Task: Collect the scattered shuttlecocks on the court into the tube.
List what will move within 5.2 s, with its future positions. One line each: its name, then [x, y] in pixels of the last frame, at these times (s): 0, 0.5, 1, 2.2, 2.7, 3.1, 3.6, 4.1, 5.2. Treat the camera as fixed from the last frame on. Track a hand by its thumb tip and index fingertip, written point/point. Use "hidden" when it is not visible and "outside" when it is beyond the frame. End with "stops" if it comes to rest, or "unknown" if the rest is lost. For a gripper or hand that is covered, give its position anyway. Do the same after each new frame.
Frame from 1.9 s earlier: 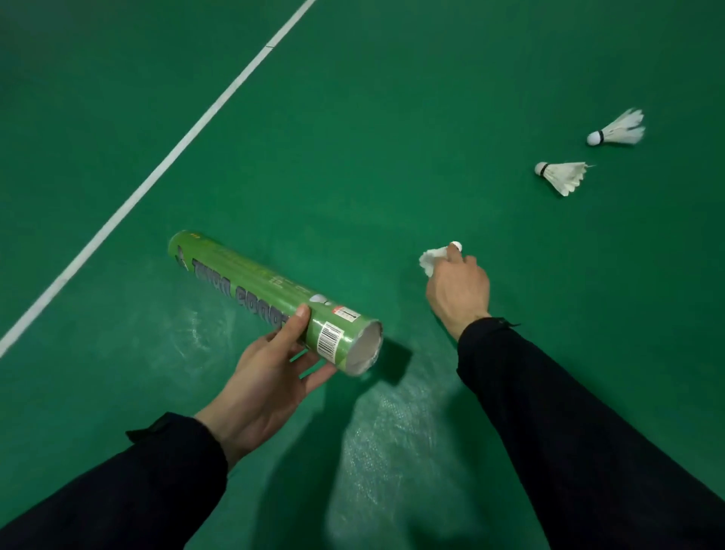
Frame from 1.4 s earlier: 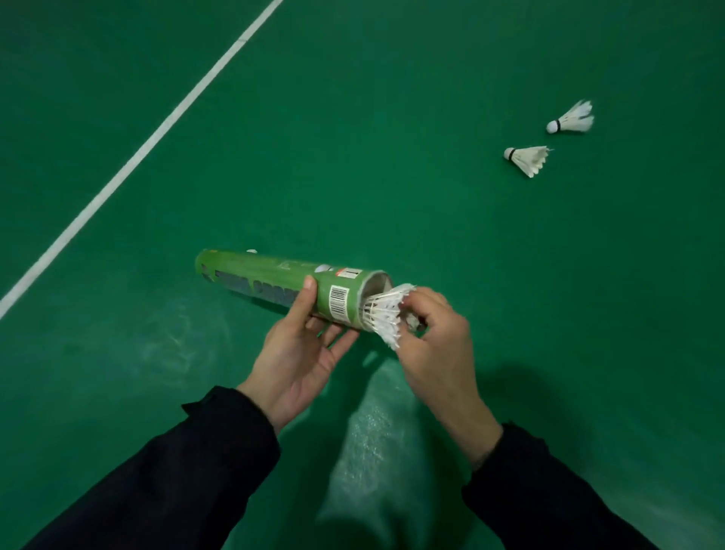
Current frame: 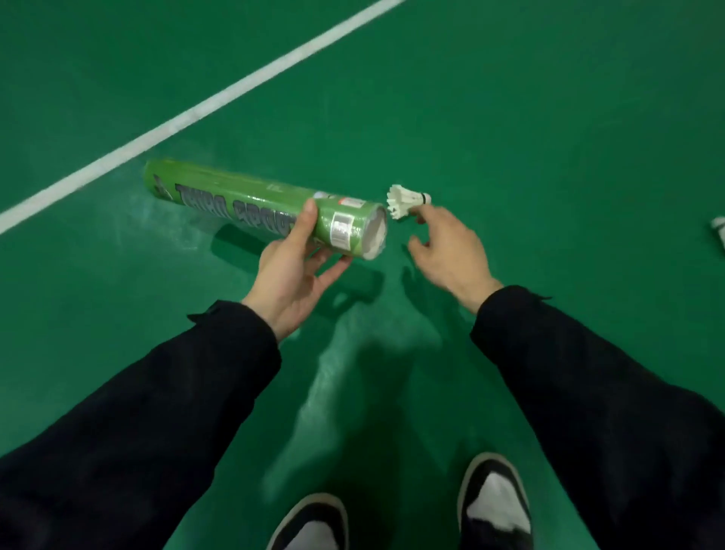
green shuttlecock tube: [266, 209] [280, 221] [365, 155] hidden outside outside outside outside outside
white feather shuttlecock: [407, 201] [400, 179] [469, 182] hidden hidden hidden hidden hidden hidden
left hand: [312, 210]/[331, 223] [312, 220]/[324, 234] [397, 158]/[417, 175] unknown
right hand: [413, 239]/[409, 211] [407, 192]/[404, 188] [447, 235]/[428, 200] unknown

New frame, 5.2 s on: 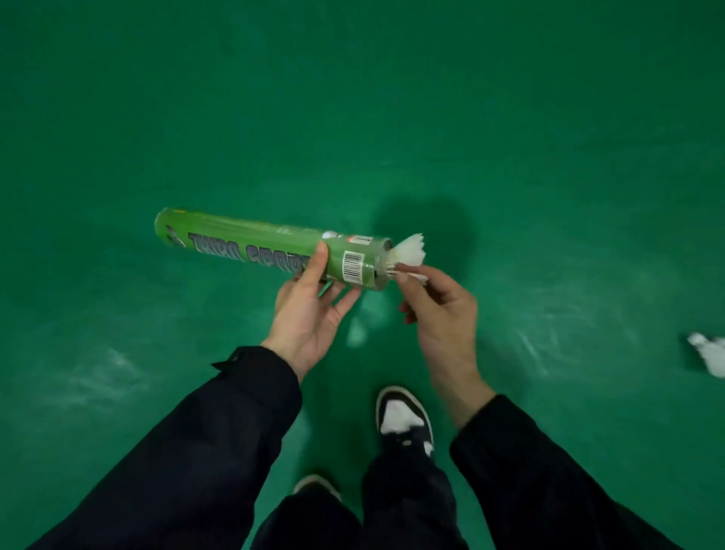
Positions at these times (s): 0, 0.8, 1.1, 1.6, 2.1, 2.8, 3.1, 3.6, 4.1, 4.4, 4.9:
green shuttlecock tube: [273, 247] hidden hidden outside outside outside outside outside outside outside outside
pair of white shuttlecocks: [709, 353] [709, 353] [709, 353] [709, 353] [709, 353] outside outside outside outside outside outside

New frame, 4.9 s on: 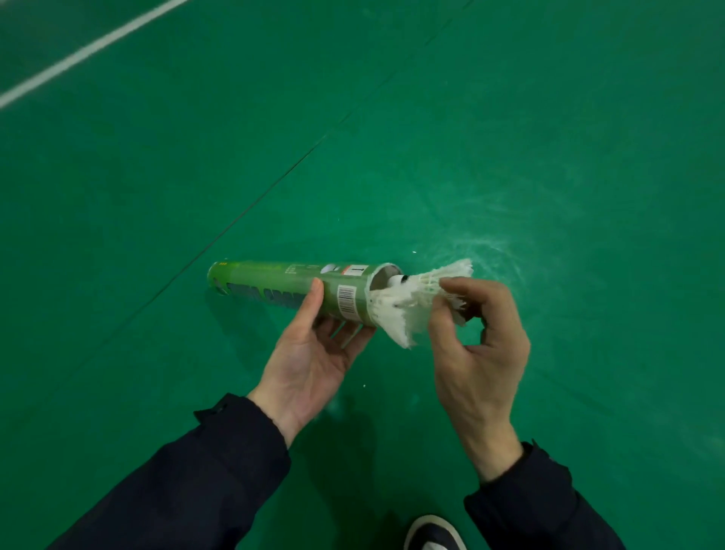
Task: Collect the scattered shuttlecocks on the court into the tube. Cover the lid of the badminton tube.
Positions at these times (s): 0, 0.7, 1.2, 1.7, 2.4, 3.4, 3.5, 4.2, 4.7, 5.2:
green shuttlecock tube: [305, 290] [304, 287] [296, 288] [296, 288] [298, 290] [295, 301] [312, 310] [336, 321] [357, 318] [366, 310]
pair of white shuttlecocks: [417, 302] [409, 293] [412, 289] [413, 289] [401, 296] hidden hidden hidden hidden hidden
left hand: [323, 281]/[347, 284] [323, 279]/[344, 276] [313, 279]/[336, 276] [316, 283]/[340, 279] [328, 285]/[352, 288] [174, 270]/[144, 306] [150, 272]/[143, 285] [201, 301]/[213, 309] [208, 283]/[234, 293] [244, 277]/[248, 275]
right hand: [437, 300]/[443, 282] [404, 301]/[411, 273] [428, 306]/[409, 286] [439, 289]/[438, 266] [390, 322]/[384, 313] [424, 315]/[411, 308] [428, 317]/[415, 312] [444, 300]/[426, 324] [471, 308]/[456, 317] [489, 310]/[465, 311]

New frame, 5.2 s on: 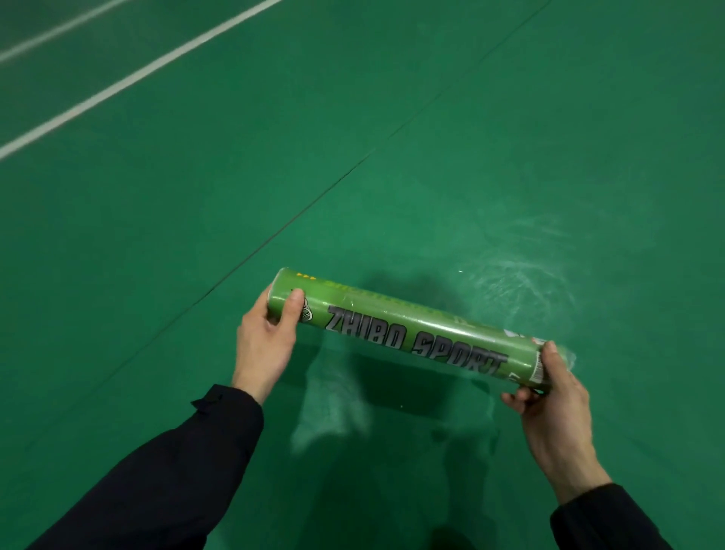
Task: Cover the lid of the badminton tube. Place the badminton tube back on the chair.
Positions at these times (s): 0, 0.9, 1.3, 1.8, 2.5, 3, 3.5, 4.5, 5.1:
green shuttlecock tube: [417, 332] [356, 325] [388, 318] [382, 326] [394, 265] hidden hidden hidden hidden
left hand: [299, 289]/[300, 285] [216, 317]/[238, 321] [233, 298]/[253, 284] [246, 293]/[260, 273] [385, 262]/[385, 265] unknown
right hand: [551, 346]/[521, 342] [472, 324]/[472, 316] [527, 327]/[505, 325] [504, 347]/[490, 341] [562, 313]/[577, 311] unknown

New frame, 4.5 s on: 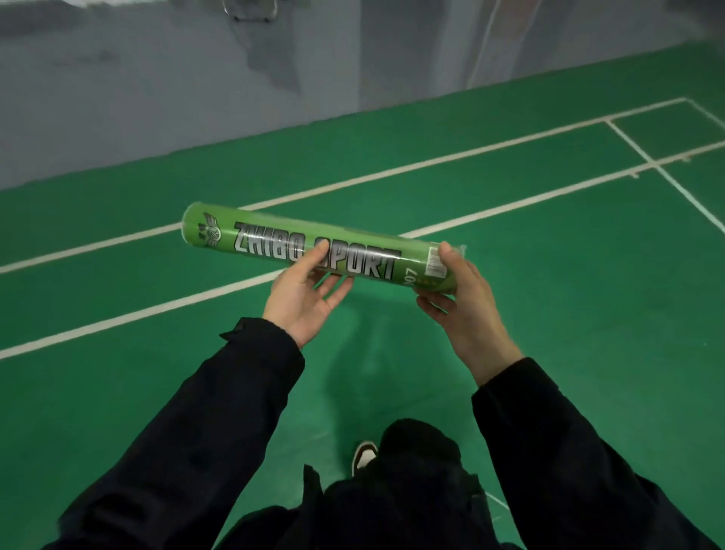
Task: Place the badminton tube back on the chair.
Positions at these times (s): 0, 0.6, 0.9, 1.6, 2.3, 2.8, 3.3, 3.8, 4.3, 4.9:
green shuttlecock tube: [323, 249] [236, 54] [213, 14] outside outside outside outside outside outside outside
left hand: [328, 247]/[327, 252] [246, 55]/[250, 68] [232, 11]/[235, 30] outside outside outside outside outside outside outside
right hand: [443, 248]/[434, 255] [306, 26]/[314, 56] outside/[278, 15] outside outside outside outside outside outside outside

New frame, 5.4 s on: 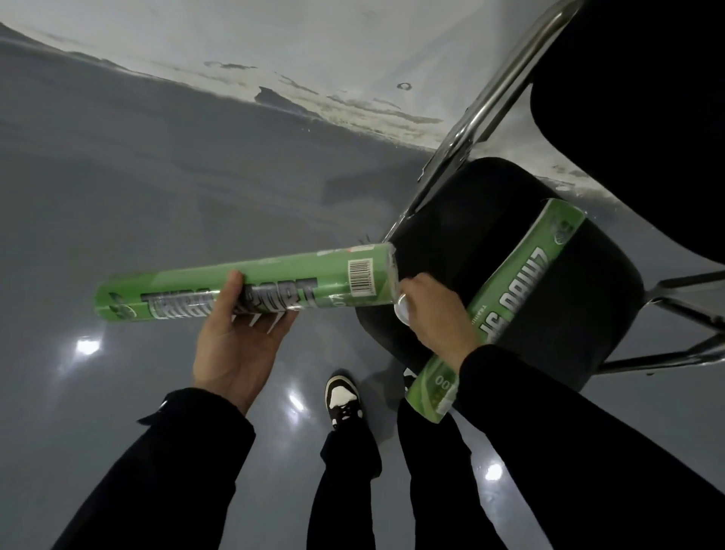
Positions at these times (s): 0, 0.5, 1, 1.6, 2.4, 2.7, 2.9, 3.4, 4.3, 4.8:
green shuttlecock tube: [247, 286] [304, 282] [344, 279] [384, 261] [418, 278] [429, 286] [412, 276] [396, 281] [586, 358] [588, 374]
round white tube lid: [404, 308] [466, 271] [516, 277] [576, 275] [592, 273] hidden hidden hidden hidden hidden
left hand: [245, 275]/[256, 274] [295, 272]/[309, 271] [327, 263]/[344, 266] [186, 209]/[212, 220] [249, 248]/[268, 255] [248, 226]/[273, 229] [225, 221]/[252, 219] [232, 256]/[246, 238] [628, 365]/[602, 331] [574, 402]/[548, 370]
right hand: [410, 297]/[397, 290] [481, 251]/[465, 231] [532, 260]/[522, 222] [560, 258]/[581, 238] [610, 240]/[585, 211] [589, 263]/[567, 258] [577, 257]/[552, 243] [580, 247]/[535, 245] [561, 476]/[588, 420] [532, 414]/[548, 401]

